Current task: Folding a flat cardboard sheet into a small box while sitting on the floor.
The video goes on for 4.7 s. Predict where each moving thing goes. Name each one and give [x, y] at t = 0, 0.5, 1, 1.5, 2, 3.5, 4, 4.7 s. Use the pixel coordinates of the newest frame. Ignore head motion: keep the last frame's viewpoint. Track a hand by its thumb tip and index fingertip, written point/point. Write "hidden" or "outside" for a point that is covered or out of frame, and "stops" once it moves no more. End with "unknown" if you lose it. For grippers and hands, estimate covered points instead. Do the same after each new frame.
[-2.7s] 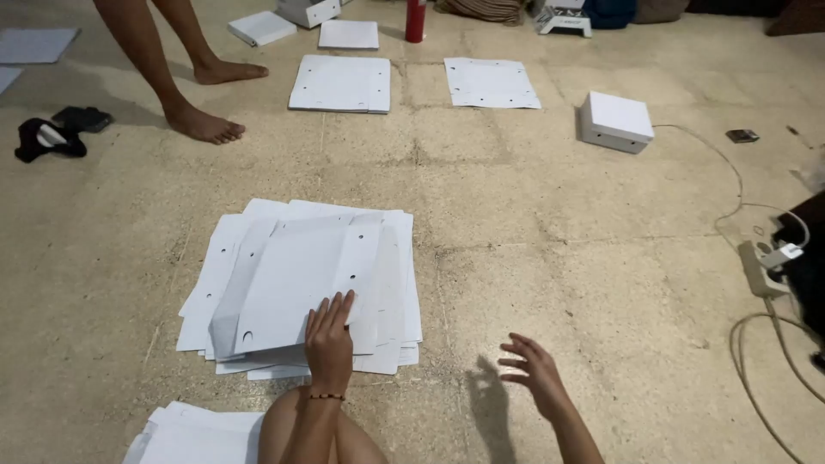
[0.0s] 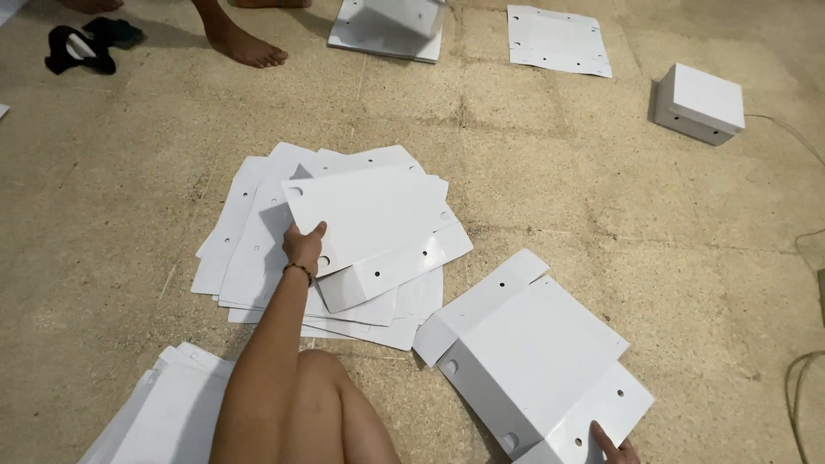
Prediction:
white cardboard box blank with grey underside: hidden hidden [531, 357] [566, 366] [565, 390] [557, 368] [551, 374] [539, 363]
white cardboard box blank: [376, 232] [334, 247] [247, 215] [283, 245] stops
left hand: [327, 221]/[297, 222] [301, 243]/[284, 238] [262, 252]/[255, 276] [302, 293]/[302, 297] [463, 440]/[456, 391] [514, 397]/[515, 355] [514, 395]/[527, 362] [520, 414]/[514, 369]

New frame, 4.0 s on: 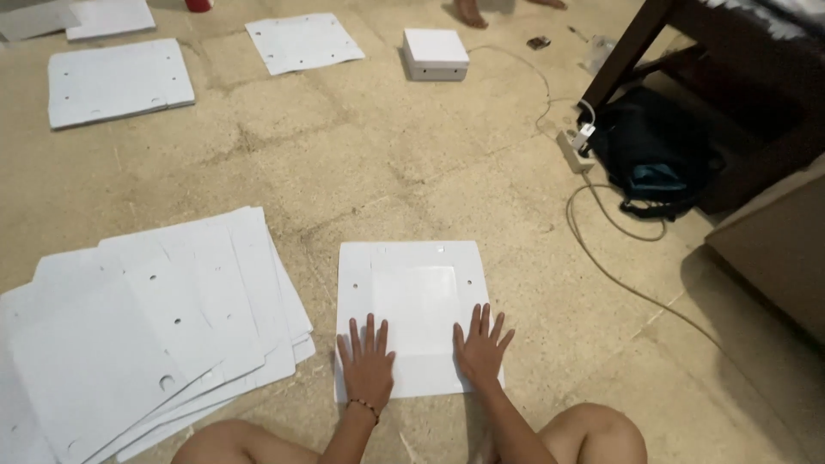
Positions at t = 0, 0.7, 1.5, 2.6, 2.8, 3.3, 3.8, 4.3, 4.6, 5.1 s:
white cardboard box blank with grey underside: [414, 317] [401, 314] [404, 319] [403, 319] [405, 316] [398, 315] [396, 314] [399, 319] stops
left hand: [392, 352]/[385, 320] [405, 363]/[383, 331] [406, 366]/[384, 332] [413, 341]/[397, 313] [383, 357]/[354, 329] [368, 354]/[352, 329] [365, 352]/[349, 327] [367, 355]/[347, 327] [368, 357]/[350, 330] [466, 318]/[466, 295]
right hand: [456, 326]/[479, 306] [361, 299]/[375, 269] [451, 326]/[472, 303] [436, 345]/[453, 316] [437, 344]/[452, 316] [371, 360]/[369, 333] [356, 298]/[365, 275] [397, 343]/[417, 313] [441, 345]/[447, 319] [449, 347]/[459, 322]

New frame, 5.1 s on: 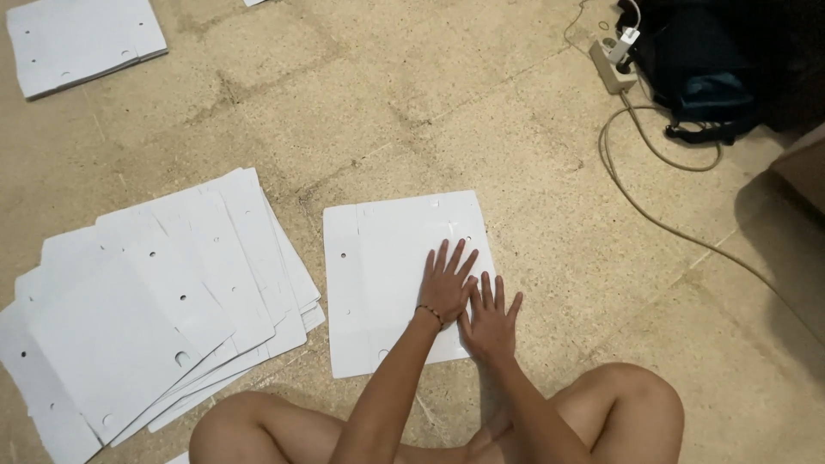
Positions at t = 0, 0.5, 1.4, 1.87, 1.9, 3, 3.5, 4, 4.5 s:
white cardboard box blank with grey underside: [407, 281] [408, 281] [403, 283] [404, 282] [404, 283] [422, 312] [439, 261] [383, 323] [386, 320]
left hand: [476, 277]/[476, 251] [381, 277]/[358, 253] [391, 325]/[359, 297] [392, 326]/[360, 298] [393, 326]/[361, 297] [363, 351]/[337, 348] [325, 340]/[311, 316] [295, 360]/[280, 368] [402, 346]/[371, 315]
right hand: [458, 308]/[469, 281] [456, 306]/[469, 281] [414, 234]/[431, 209] [468, 242]/[483, 219] [480, 246]/[498, 225] [488, 325]/[519, 318] [526, 333]/[539, 319] [452, 385]/[434, 369] [423, 341]/[432, 309]

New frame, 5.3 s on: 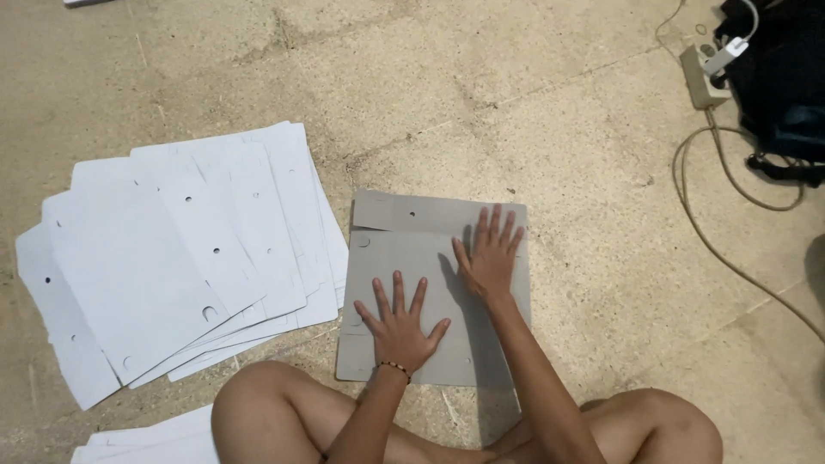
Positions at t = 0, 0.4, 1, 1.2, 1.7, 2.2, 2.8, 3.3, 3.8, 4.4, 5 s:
white cardboard box blank with grey underside: [436, 287] [436, 285] [436, 297] [436, 296] [448, 296] [450, 304] [439, 284] [437, 282] [449, 294] [478, 307] [484, 307]
left hand: [447, 321]/[425, 281] [442, 321]/[420, 285] [421, 318]/[400, 285] [401, 316]/[367, 290] [436, 358]/[395, 308] [439, 378]/[402, 333] [439, 341]/[422, 304] [434, 339]/[417, 300] [460, 380]/[426, 313] [447, 365]/[407, 333] [445, 323]/[435, 292]
right hand: [453, 237]/[483, 209] [413, 262]/[420, 232] [482, 325]/[504, 292] [483, 326]/[504, 294] [490, 325]/[514, 299] [455, 367]/[472, 325] [437, 263]/[460, 237] [436, 239]/[453, 208] [469, 389]/[477, 337] [470, 374]/[465, 375] [541, 345]/[572, 332]

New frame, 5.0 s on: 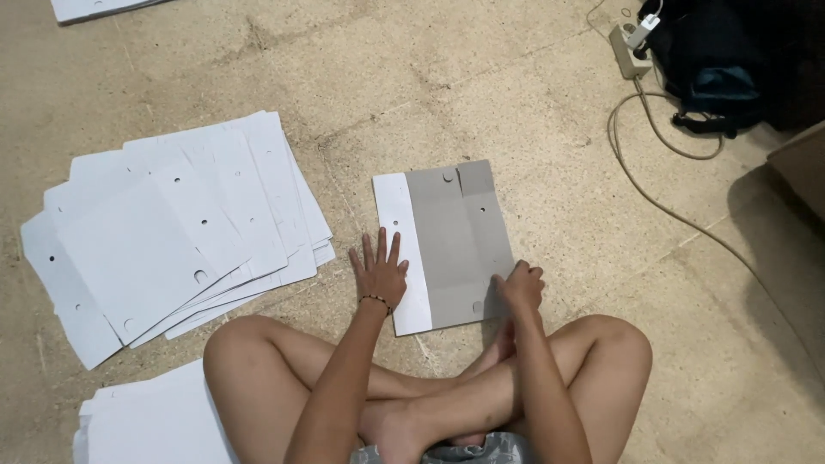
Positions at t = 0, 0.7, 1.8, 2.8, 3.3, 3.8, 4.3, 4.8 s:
white cardboard box blank with grey underside: [442, 247] [419, 233] stops
left hand: [406, 259]/[398, 236] [434, 272]/[407, 246] stops
right hand: [496, 278]/[523, 266] [437, 273]/[442, 253] [425, 199]/[446, 183] [420, 176]/[440, 163] [438, 286]/[461, 266] [418, 173]/[441, 155] [437, 285]/[464, 262] [423, 183]/[445, 165]

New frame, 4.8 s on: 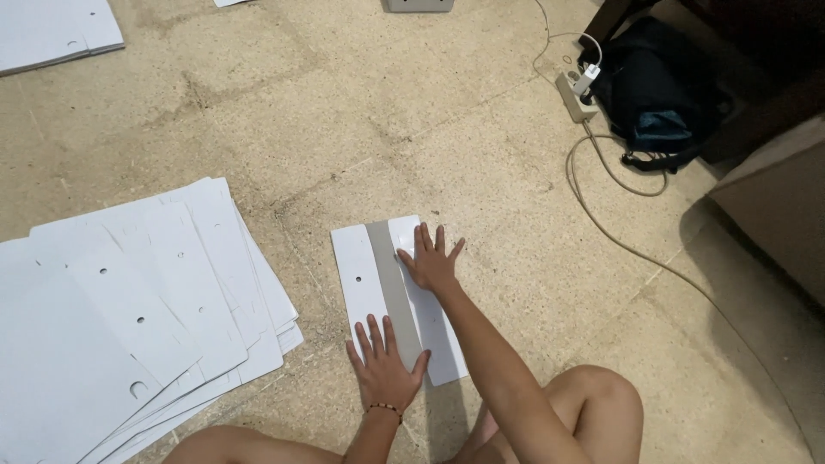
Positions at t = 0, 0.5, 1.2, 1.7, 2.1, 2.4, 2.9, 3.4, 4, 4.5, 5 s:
left hand: [427, 352]/[384, 316] [428, 356]/[383, 321] [397, 343]/[377, 320] [376, 262]/[349, 242] [396, 367]/[367, 341] [400, 342]/[371, 318] [386, 283]/[357, 262] [410, 377]/[371, 355] [394, 294]/[362, 273] [410, 374]/[369, 350] [389, 262]/[359, 245]
right hand: [399, 250]/[419, 226] [431, 340]/[446, 310] [396, 378]/[388, 348] [394, 370]/[388, 341] stops

